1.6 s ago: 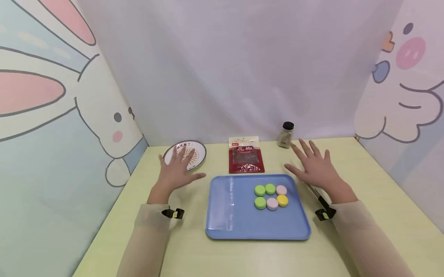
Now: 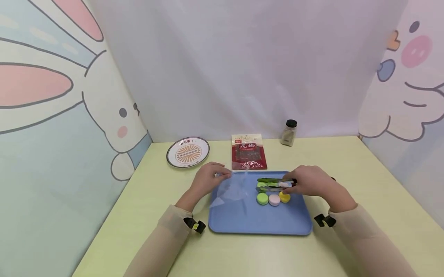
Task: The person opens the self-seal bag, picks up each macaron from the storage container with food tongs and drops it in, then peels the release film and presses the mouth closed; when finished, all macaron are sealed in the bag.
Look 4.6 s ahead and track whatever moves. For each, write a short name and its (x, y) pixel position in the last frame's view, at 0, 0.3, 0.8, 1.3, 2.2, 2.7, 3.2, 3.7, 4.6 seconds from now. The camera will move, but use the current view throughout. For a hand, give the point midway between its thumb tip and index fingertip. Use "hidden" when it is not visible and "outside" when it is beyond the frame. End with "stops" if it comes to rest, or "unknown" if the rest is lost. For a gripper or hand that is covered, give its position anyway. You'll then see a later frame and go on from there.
metal tongs with black handles: (290, 184) (288, 184) (273, 179) (262, 180) (248, 184) (289, 177) (293, 190) (291, 193) (297, 189)
green macaron: (262, 185) (261, 184) (242, 173) (231, 177) (223, 187) (225, 192) stops
right hand: (286, 189) (286, 188) (270, 184) (258, 189) (241, 189) (287, 182) (291, 196) (289, 200) (299, 197)

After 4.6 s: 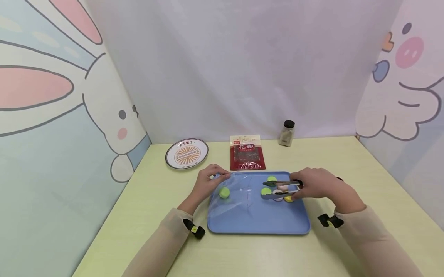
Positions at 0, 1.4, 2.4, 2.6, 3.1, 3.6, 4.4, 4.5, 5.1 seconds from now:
clear self-seal plastic bag: (230, 195) (225, 194) (219, 190) (221, 193) stops
metal tongs with black handles: (294, 189) (260, 186) (253, 181) (278, 176) (305, 198) (303, 201) (302, 198) (300, 197) (285, 198)
green macaron: (224, 192) (224, 195) hidden hidden (194, 193) stops
green macaron: (266, 192) (229, 186) (220, 186) stops
pink macaron: (277, 195) (277, 195) (277, 195) (277, 195) (277, 195) (277, 195) (273, 194) (272, 192) (253, 194)
right hand: (296, 197) (255, 194) (248, 184) (274, 182) (305, 205) (301, 208) (302, 203) (302, 202) (282, 203)

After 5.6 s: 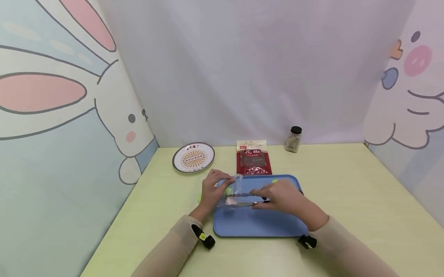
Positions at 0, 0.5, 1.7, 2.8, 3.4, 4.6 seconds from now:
metal tongs with black handles: (258, 200) (268, 186) (258, 195) (258, 188) (248, 180) (254, 186)
pink macaron: (232, 201) (243, 181) (232, 200) (227, 200) (225, 194) (226, 191)
left hand: (234, 182) (232, 179) (234, 181) (224, 172) (225, 172) (227, 173)
right hand: (254, 205) (263, 190) (255, 200) (254, 192) (241, 179) (252, 191)

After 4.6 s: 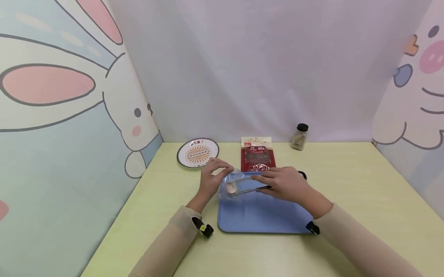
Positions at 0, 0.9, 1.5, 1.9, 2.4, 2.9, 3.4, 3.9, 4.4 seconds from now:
metal tongs with black handles: (258, 184) (246, 183) (277, 180) (311, 182) (307, 183) (283, 190) (282, 179) (273, 178) (255, 185)
pink macaron: (230, 188) (229, 183) (228, 179) stops
pink macaron: hidden (291, 184) (291, 184) (291, 184) (291, 184) (266, 188) (266, 178) (257, 178) (238, 185)
left hand: (232, 170) (235, 169) (229, 166) (238, 166) (240, 167) (238, 165) (238, 167) (241, 169) (243, 171)
right hand: (256, 188) (240, 184) (278, 184) (309, 189) (308, 191) (283, 198) (280, 186) (269, 185) (250, 191)

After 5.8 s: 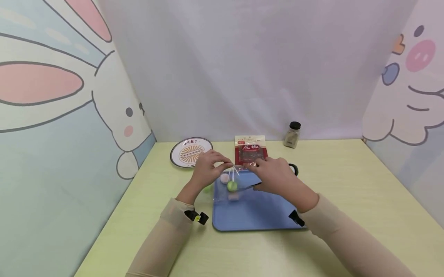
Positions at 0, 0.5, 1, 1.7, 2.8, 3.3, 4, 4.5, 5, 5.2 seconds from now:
metal tongs with black handles: (255, 178) (281, 182) (286, 170) (302, 182) (279, 184) (262, 183) (257, 179) (265, 178) (301, 181) (320, 189)
green macaron: (273, 178) (273, 178) (273, 178) (273, 180) (247, 184) (230, 184) (221, 192) stops
right hand: (250, 181) (274, 187) (280, 174) (308, 191) (282, 192) (264, 190) (258, 186) (268, 185) (300, 187) (317, 192)

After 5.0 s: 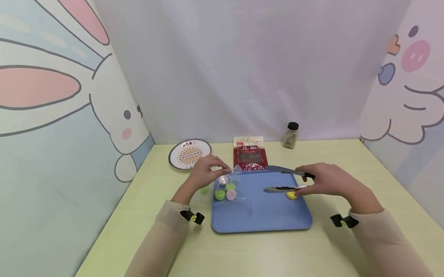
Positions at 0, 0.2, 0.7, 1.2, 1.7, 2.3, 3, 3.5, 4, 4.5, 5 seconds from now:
clear self-seal plastic bag: (225, 189) (225, 189) (225, 188) (225, 188) (224, 188) (223, 187) (223, 187) (223, 187) (223, 187) (223, 181) (222, 175)
metal tongs with black handles: (300, 181) (318, 189) (317, 187) (285, 180) (261, 184) (247, 185) (263, 181) (316, 187) stops
green macaron: (205, 190) (205, 190) (205, 189) (204, 190) (205, 189) (207, 188) (207, 185) (206, 185) (206, 185) (207, 187) (230, 164)
green macaron: (230, 187) (231, 186) (231, 186) (230, 187) hidden hidden (230, 186) (230, 187) (230, 187) (231, 181) (217, 177)
green macaron: (220, 195) (220, 195) (220, 194) (220, 195) (220, 194) (218, 193) (218, 192) (218, 192) (218, 192) (223, 190) (210, 191)
pink macaron: (231, 195) (232, 195) (231, 194) (231, 195) (230, 196) hidden hidden hidden hidden hidden (217, 185)
yellow macaron: (292, 195) (292, 195) (289, 188) (256, 181) (234, 186) (225, 193) (228, 194) (229, 196) (228, 195) (233, 187) (217, 197)
left hand: (230, 173) (229, 172) (230, 173) (230, 173) (230, 173) (230, 170) (225, 168) (225, 167) (224, 167) (219, 163) (204, 166)
right hand: (298, 187) (315, 192) (317, 193) (283, 187) (260, 192) (245, 191) (264, 188) (311, 188) (239, 199) (243, 187) (242, 152)

